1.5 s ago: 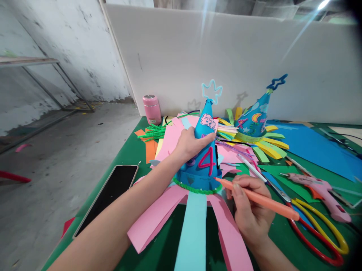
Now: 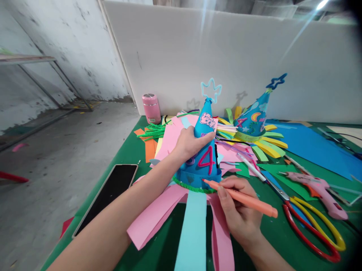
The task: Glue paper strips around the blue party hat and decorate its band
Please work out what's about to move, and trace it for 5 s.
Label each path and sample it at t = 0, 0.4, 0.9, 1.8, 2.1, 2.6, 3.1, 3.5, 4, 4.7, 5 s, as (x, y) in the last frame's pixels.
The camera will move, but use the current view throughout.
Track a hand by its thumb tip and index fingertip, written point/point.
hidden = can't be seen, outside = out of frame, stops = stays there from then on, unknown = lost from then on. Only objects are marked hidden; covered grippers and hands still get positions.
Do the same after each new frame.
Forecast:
orange marker: (241, 197) (244, 198) (245, 197) (239, 201) (237, 201) (236, 201) (234, 201) (233, 203) (232, 203) (231, 204) (235, 206)
right hand: (219, 188)/(220, 190) (222, 187)/(223, 189) (224, 187)/(224, 189) (217, 194)/(218, 194) (215, 192)/(215, 191) (213, 194)/(213, 191) (213, 194)/(212, 194) (211, 195)/(211, 194) (210, 194)/(210, 193) (209, 195)/(209, 194) (211, 196)/(212, 196)

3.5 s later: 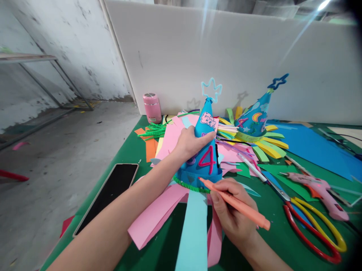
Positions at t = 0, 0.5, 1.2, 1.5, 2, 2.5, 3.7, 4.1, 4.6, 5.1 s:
orange marker: (235, 202) (233, 203) (233, 204) (236, 206) (236, 206) (237, 204) (239, 204) (241, 204) (242, 204) (245, 204)
right hand: (212, 194)/(212, 194) (212, 194)/(212, 193) (211, 195)/(211, 194) (212, 195)/(213, 195) (212, 196)/(213, 197) (215, 194)/(215, 195) (217, 195)/(216, 195) (218, 195)/(217, 196) (220, 195)/(220, 197) (221, 194)/(222, 197)

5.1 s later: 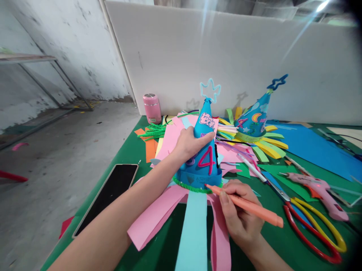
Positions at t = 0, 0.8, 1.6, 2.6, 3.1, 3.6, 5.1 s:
orange marker: (245, 205) (254, 208) (236, 205) (241, 203) (248, 202) stops
right hand: (221, 194)/(222, 197) (229, 195)/(230, 199) (214, 199)/(213, 196) (218, 195)/(218, 196) (225, 191)/(224, 197) stops

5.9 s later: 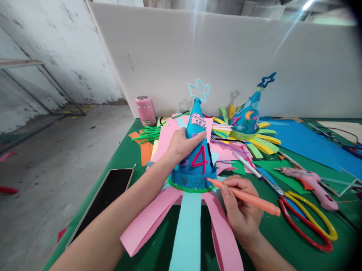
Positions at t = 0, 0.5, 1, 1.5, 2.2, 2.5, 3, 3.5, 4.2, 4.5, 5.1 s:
orange marker: (244, 196) (243, 195) (245, 195) (246, 197) (244, 198) (247, 197) (244, 200) (243, 200) (242, 199) (242, 199) (237, 201)
right hand: (224, 186)/(223, 189) (223, 185)/(222, 188) (226, 186)/(225, 188) (227, 187)/(225, 190) (224, 188)/(223, 190) (228, 188)/(227, 191) (224, 190)/(224, 195) (222, 191)/(223, 195) (222, 190)/(222, 193) (222, 191)/(221, 195) (217, 194)/(216, 198)

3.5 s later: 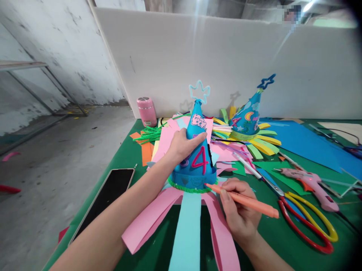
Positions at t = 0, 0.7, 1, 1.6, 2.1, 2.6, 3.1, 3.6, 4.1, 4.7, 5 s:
orange marker: (242, 199) (241, 198) (241, 199) (237, 200) (244, 194) (244, 200) (224, 204) (223, 205) (226, 204) (230, 199) (247, 191)
right hand: (222, 190)/(222, 195) (221, 190)/(222, 193) (221, 191)/(221, 194) (217, 194)/(216, 197) (228, 187)/(226, 187) (227, 194)/(224, 191) (206, 199)/(205, 196) (205, 198)/(203, 195) (207, 199)/(205, 198) (211, 193)/(211, 193) (231, 183)/(230, 188)

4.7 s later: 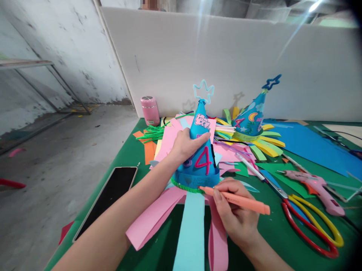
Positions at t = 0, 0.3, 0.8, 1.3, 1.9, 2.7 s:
blue numbered party hat with pink and light blue strips: (198, 156) (198, 156) (194, 157) (194, 159) (191, 161) (194, 155)
orange marker: (235, 199) (252, 192) (291, 188) (281, 184) (220, 162) (298, 172)
left hand: (209, 133)/(197, 138) (209, 133)/(197, 137) (206, 134)/(195, 134) (206, 139)/(192, 137) (204, 138)/(186, 140) (204, 132)/(194, 130)
right hand: (215, 193)/(215, 193) (235, 183)/(235, 188) (274, 175)/(273, 174) (263, 175)/(259, 159) (212, 162)/(206, 148) (283, 165)/(280, 149)

